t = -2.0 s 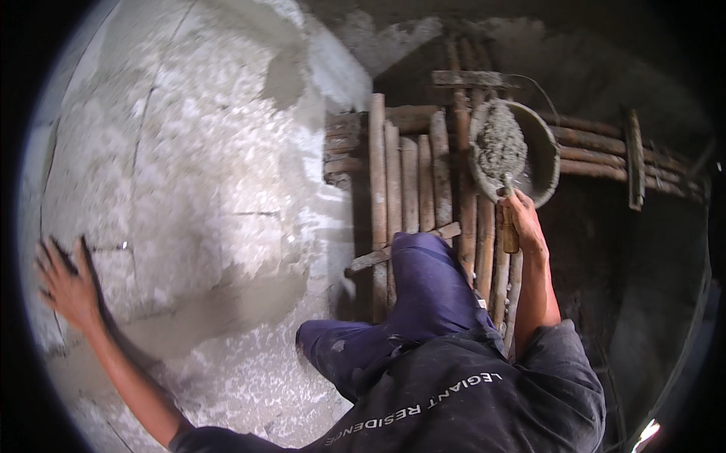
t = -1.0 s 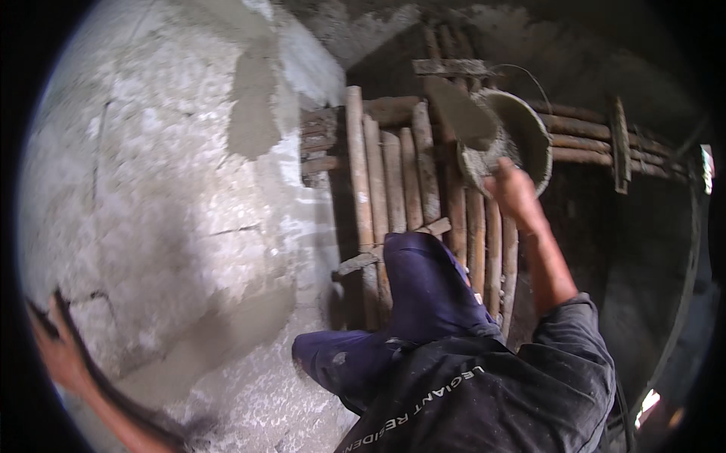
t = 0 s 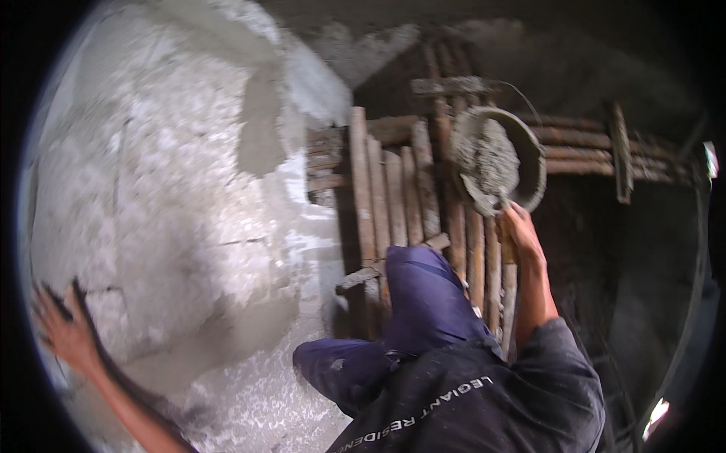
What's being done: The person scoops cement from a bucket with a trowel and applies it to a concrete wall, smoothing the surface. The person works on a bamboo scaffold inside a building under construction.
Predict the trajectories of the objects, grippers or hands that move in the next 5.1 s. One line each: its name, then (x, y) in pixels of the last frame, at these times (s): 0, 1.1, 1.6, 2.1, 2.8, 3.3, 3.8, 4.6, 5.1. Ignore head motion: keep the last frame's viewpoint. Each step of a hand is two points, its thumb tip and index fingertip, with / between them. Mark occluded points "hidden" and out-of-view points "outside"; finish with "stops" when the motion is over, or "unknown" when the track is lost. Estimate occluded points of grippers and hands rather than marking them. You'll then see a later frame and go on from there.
metal trowel with wooden handle: (497, 170) (442, 153) (479, 182) (492, 159) (306, 204) (500, 161) (470, 169) (247, 181) (519, 157)
right hand: (500, 209)/(495, 210) (473, 206)/(479, 193) (496, 205)/(502, 211) (503, 194)/(496, 194) (346, 267)/(344, 249) (506, 191)/(505, 189) (483, 210)/(485, 216) (271, 227)/(276, 217) (534, 176)/(537, 176)

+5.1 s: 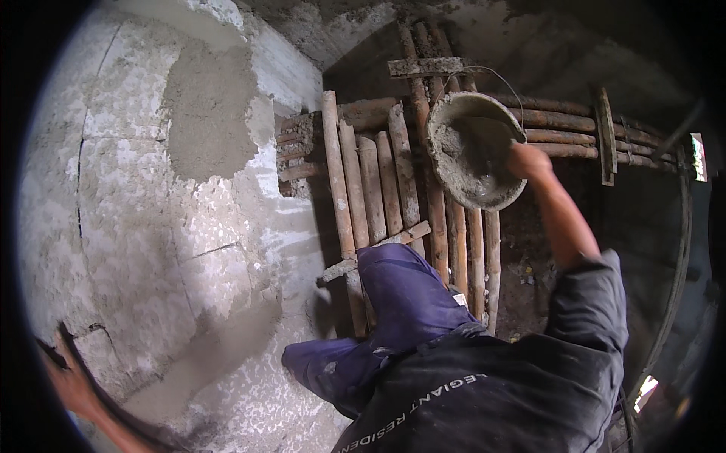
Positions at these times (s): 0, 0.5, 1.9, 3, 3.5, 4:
metal trowel with wooden handle: (497, 140) (456, 164) (222, 168) (272, 170) (473, 145) (456, 163)
right hand: (513, 161)/(516, 160) (469, 203)/(470, 210) (218, 216)/(225, 213) (298, 222)/(299, 207) (495, 165)/(496, 165) (472, 203)/(471, 209)

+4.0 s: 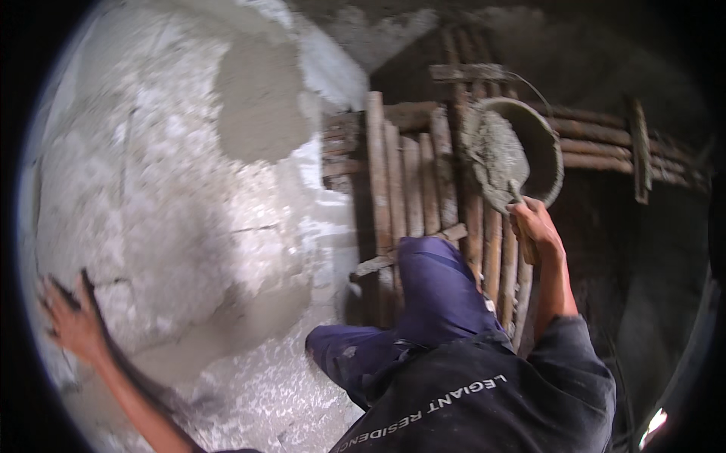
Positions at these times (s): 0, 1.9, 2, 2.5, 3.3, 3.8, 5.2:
metal trowel with wooden handle: (505, 164) (526, 176) (519, 161) (423, 147) (622, 279) (571, 357) (498, 278)
cement-coated bucket with wire handle: (514, 155) (514, 155) (514, 155) (514, 155) (514, 155) (510, 175) (508, 265)
left hand: (80, 281)/(50, 275) (84, 275)/(58, 271) (81, 260)/(52, 250) (114, 374)/(86, 383) (424, 187)/(429, 186) (476, 188)/(487, 193) (457, 267)/(463, 269)
right hand: (517, 205)/(516, 212) (534, 218)/(533, 225) (522, 204)/(516, 203) (370, 195)/(377, 192) (579, 311)/(591, 299) (536, 382)/(546, 377) (497, 325)/(500, 321)

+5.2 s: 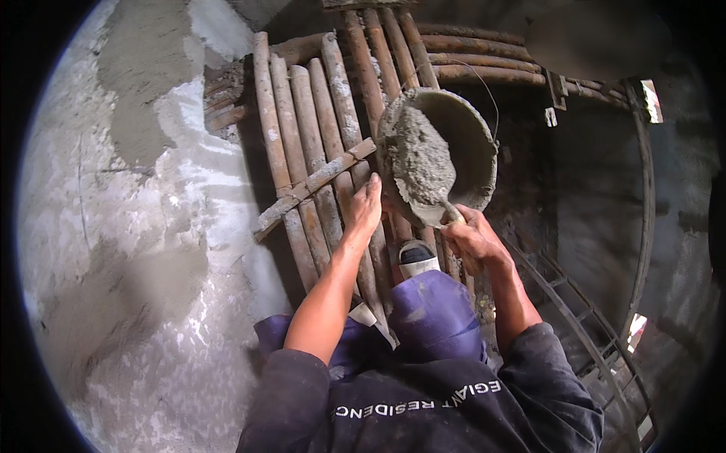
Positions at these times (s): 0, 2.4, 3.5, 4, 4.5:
metal trowel with wooden handle: (430, 172) (430, 188) (191, 288) (448, 150) (429, 187)
right hand: (448, 229)/(449, 227) (457, 230)/(456, 230) (250, 345)/(241, 322) (473, 166)/(472, 166) (455, 229)/(456, 233)

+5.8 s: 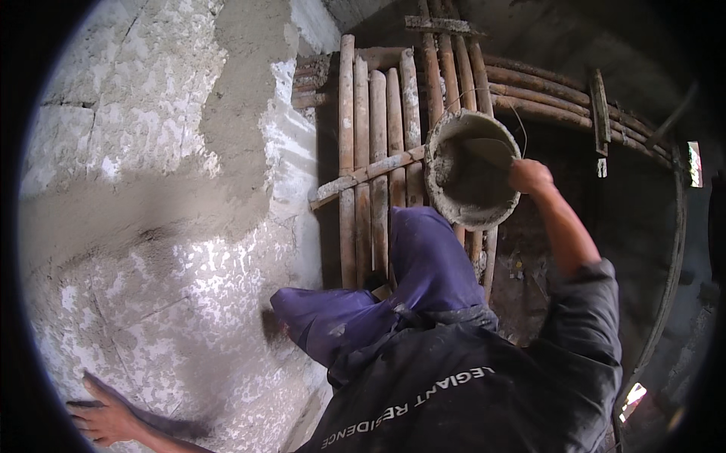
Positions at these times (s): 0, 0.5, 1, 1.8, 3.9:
metal trowel with wooden handle: (492, 153) (459, 192) (427, 79) (299, 127) (455, 192)
right hand: (516, 176)/(520, 176) (481, 228)/(482, 232) (390, 137)/(394, 133) (287, 163)/(293, 158) (474, 231)/(477, 235)

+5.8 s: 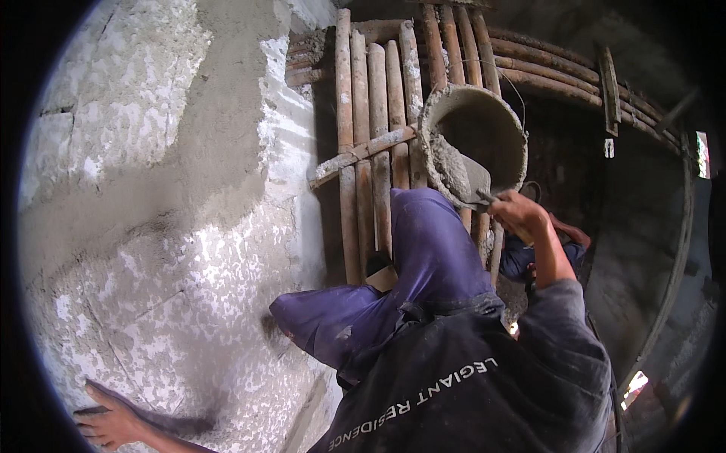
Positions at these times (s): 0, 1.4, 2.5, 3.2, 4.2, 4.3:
metal trowel with wooden handle: (466, 180) (271, 177) (231, 169) (460, 125) (507, 174) (493, 193)
cement-coated bucket with wire handle: (473, 146) (473, 146) (473, 146) (473, 146) (497, 173) (496, 173)
right hand: (492, 209)/(493, 215) (257, 220)/(263, 219) (247, 192)/(256, 179) (486, 156)/(488, 152) (515, 201)/(520, 203) (507, 222)/(511, 221)

